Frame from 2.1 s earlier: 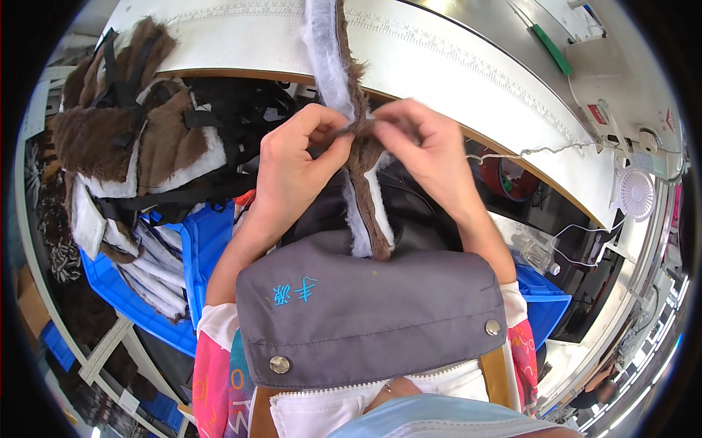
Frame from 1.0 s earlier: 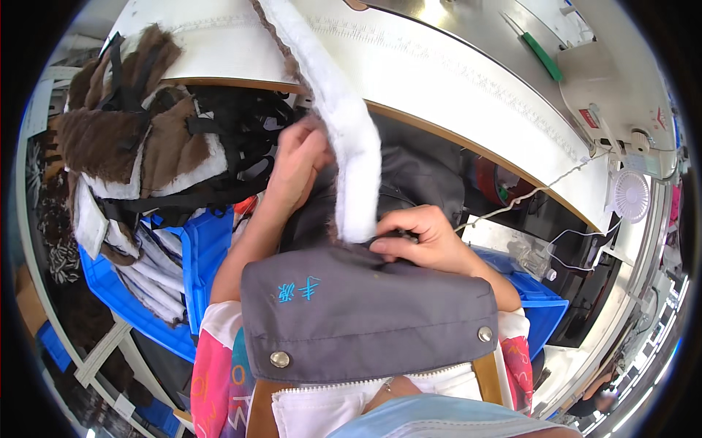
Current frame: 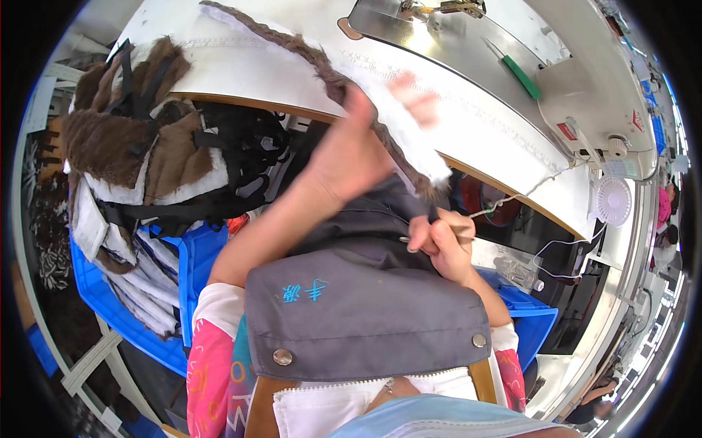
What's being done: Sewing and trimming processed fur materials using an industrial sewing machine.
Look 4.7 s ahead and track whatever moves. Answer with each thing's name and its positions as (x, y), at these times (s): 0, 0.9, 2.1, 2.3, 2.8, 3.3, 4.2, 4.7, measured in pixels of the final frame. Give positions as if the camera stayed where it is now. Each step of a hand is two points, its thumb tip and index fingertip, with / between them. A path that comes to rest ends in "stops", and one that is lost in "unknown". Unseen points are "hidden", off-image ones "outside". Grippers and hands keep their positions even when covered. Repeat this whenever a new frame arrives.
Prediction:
long brown fur strip with white padding: (356, 85) (313, 77) (326, 117) (318, 118) (335, 123) (339, 131) (357, 133) (352, 135)
metal thread snips on a string: (452, 230) (452, 216) (390, 174) (379, 166) (374, 177) (402, 187) (403, 198) (418, 201)
left hand: (338, 70)/(403, 70) (344, 62)/(362, 89) (330, 160)/(354, 155) (320, 162)/(341, 154) (336, 177)/(325, 174) (345, 178)/(339, 187) (352, 189)/(359, 192) (358, 202)/(367, 191)
right hand: (434, 220)/(416, 243) (446, 201)/(438, 241) (359, 174)/(357, 178) (349, 171)/(353, 180) (355, 185)/(368, 188) (368, 185)/(367, 196) (372, 194)/(372, 212) (400, 201)/(403, 198)

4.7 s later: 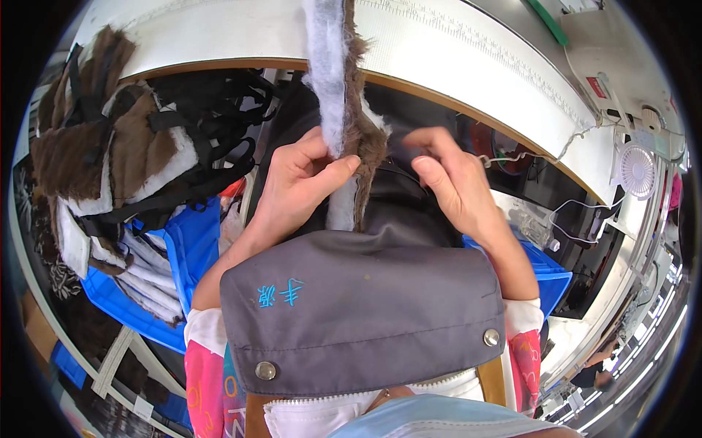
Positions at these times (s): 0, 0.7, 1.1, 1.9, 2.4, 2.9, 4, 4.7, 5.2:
long brown fur strip with white padding: (338, 82) (340, 86) (346, 87) (332, 84) (354, 82) (349, 78) (246, 51) (278, 27) (332, 14)
metal thread snips on a string: (428, 160) (384, 167) hidden hidden (426, 144) (431, 158) hidden (514, 62) (537, 71)
left hand: (353, 164)/(363, 149) (354, 166)/(362, 148) (356, 171)/(366, 152) (335, 159)/(339, 161) (352, 145)/(358, 156) (359, 149)/(365, 161) (193, 3)/(230, 16) (212, 7)/(313, 18) outside/(368, 54)
right hand: (405, 161)/(409, 155) (403, 176)/(407, 155) (395, 183)/(414, 168) (377, 150)/(382, 167) (399, 141)/(395, 159) (406, 154)/(396, 171) (425, 207)/(427, 221) (494, 61)/(510, 41) (387, 105)/(364, 78)

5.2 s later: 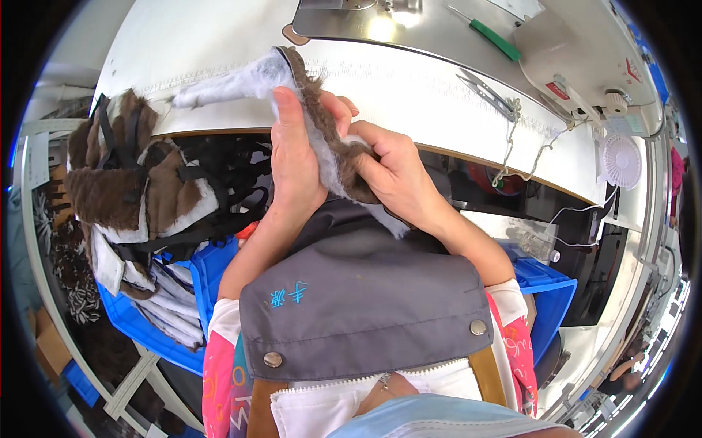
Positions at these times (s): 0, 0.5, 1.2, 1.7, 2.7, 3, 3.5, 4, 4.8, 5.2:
long brown fur strip with white padding: (302, 93) (315, 69) (308, 64) (300, 62) (323, 32) (323, 22) (322, 20) (333, 8) (337, 9) (338, 11)
left hand: (266, 91)/(331, 120) (273, 58)/(333, 101) (279, 51)/(332, 81) (335, 92)/(336, 75) (327, 23)/(329, 31) (330, 21)/(320, 30) (295, 42)/(321, 24) (315, 8)/(334, 0) (322, 8)/(338, 1) (321, 10)/(337, 4)
right hand: (353, 156)/(335, 137) (360, 129)/(335, 108) (358, 122)/(333, 103) (364, 116)/(338, 102) (342, 63)/(333, 39) (349, 63)/(329, 47) (350, 63)/(343, 48) (357, 33)/(354, 24) (361, 30)/(358, 23) (362, 30)/(360, 25)

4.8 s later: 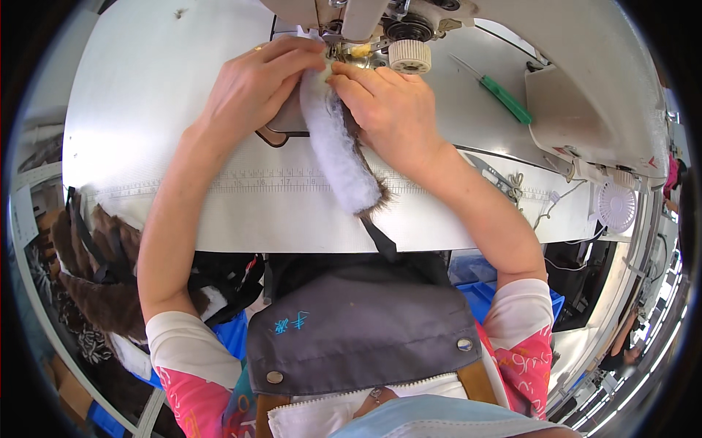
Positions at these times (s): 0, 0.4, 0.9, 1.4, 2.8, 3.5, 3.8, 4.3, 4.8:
long brown fur strip with white padding: (316, 71) (318, 74) (320, 75) (324, 78) (321, 81) stops
green-handled awl: (502, 96) (502, 96) (502, 96) (502, 96) (394, 147) (342, 145) (389, 193) (359, 168) (365, 183)
left hand: (297, 70)/(317, 59) (296, 72)/(315, 63) (298, 63)/(316, 56) (347, 177)/(354, 131) (312, 132)/(321, 95) (313, 133)/(321, 96) (314, 135)/(322, 100) (318, 141)/(328, 113) (318, 144)/(329, 118)
right hand: (349, 100)/(345, 92) (349, 99)/(347, 93) (353, 95)/(345, 80) (518, 187)/(522, 167) (383, 171)/(392, 129) (356, 169)/(344, 126) (395, 207)/(383, 159) (355, 196)/(360, 152) (387, 208)/(372, 168)

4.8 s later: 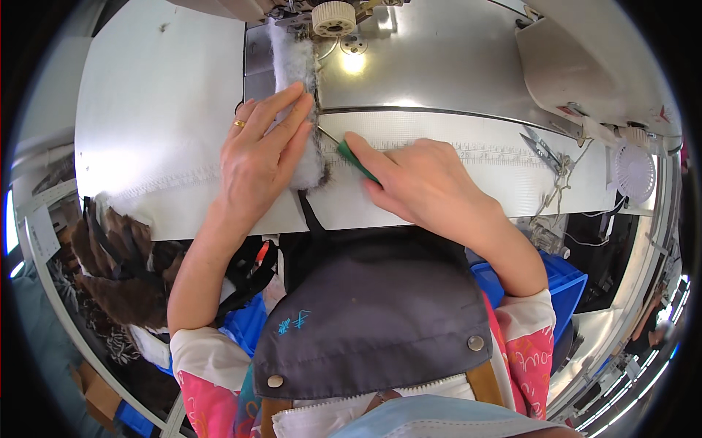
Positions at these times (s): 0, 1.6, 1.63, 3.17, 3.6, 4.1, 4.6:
long brown fur strip with white padding: (294, 68) (297, 59) (296, 57) hidden hidden (95, 43) (157, 202)
green-handled awl: (353, 159) (383, 96) (383, 95) (403, 68) (432, 47) (433, 41) (460, 55)
left hand: (303, 126)/(308, 99) (307, 110)/(309, 87) (308, 114)/(309, 92) (285, 51)/(278, 40) (224, 0)/outside (138, 17)/(144, 12) (118, 179)/(121, 160)
right hand: (380, 183)/(360, 143) (399, 105)/(378, 81) (398, 106)/(378, 83) (416, 84)/(411, 66) (430, 64)/(433, 49) (430, 56)/(437, 45) (320, 241)/(312, 236)

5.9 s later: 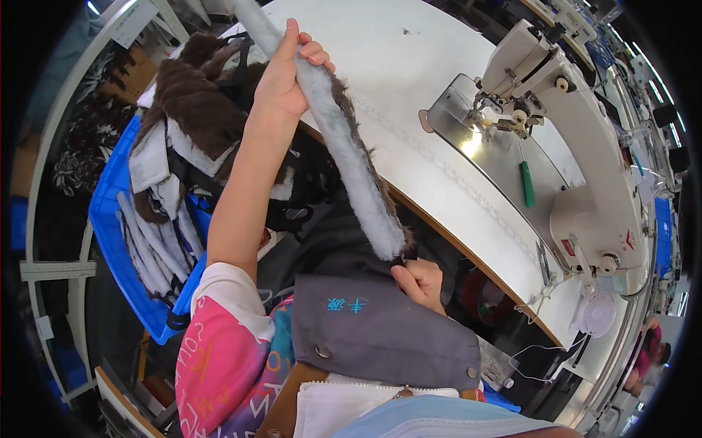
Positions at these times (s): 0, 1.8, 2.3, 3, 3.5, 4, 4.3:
brown fur panel with black strap: (195, 104) outside (395, 60) (530, 197) (583, 310) (600, 309) (611, 376)
left hand: (291, 20)/(300, 39) (265, 16)/outside (213, 121)/(215, 93) (170, 60)/(165, 57) (192, 29)/(206, 12) (665, 324)/(655, 287) unknown
right hand: (392, 267)/(400, 285) (380, 222)/(413, 134) (518, 119)/(502, 119) unknown

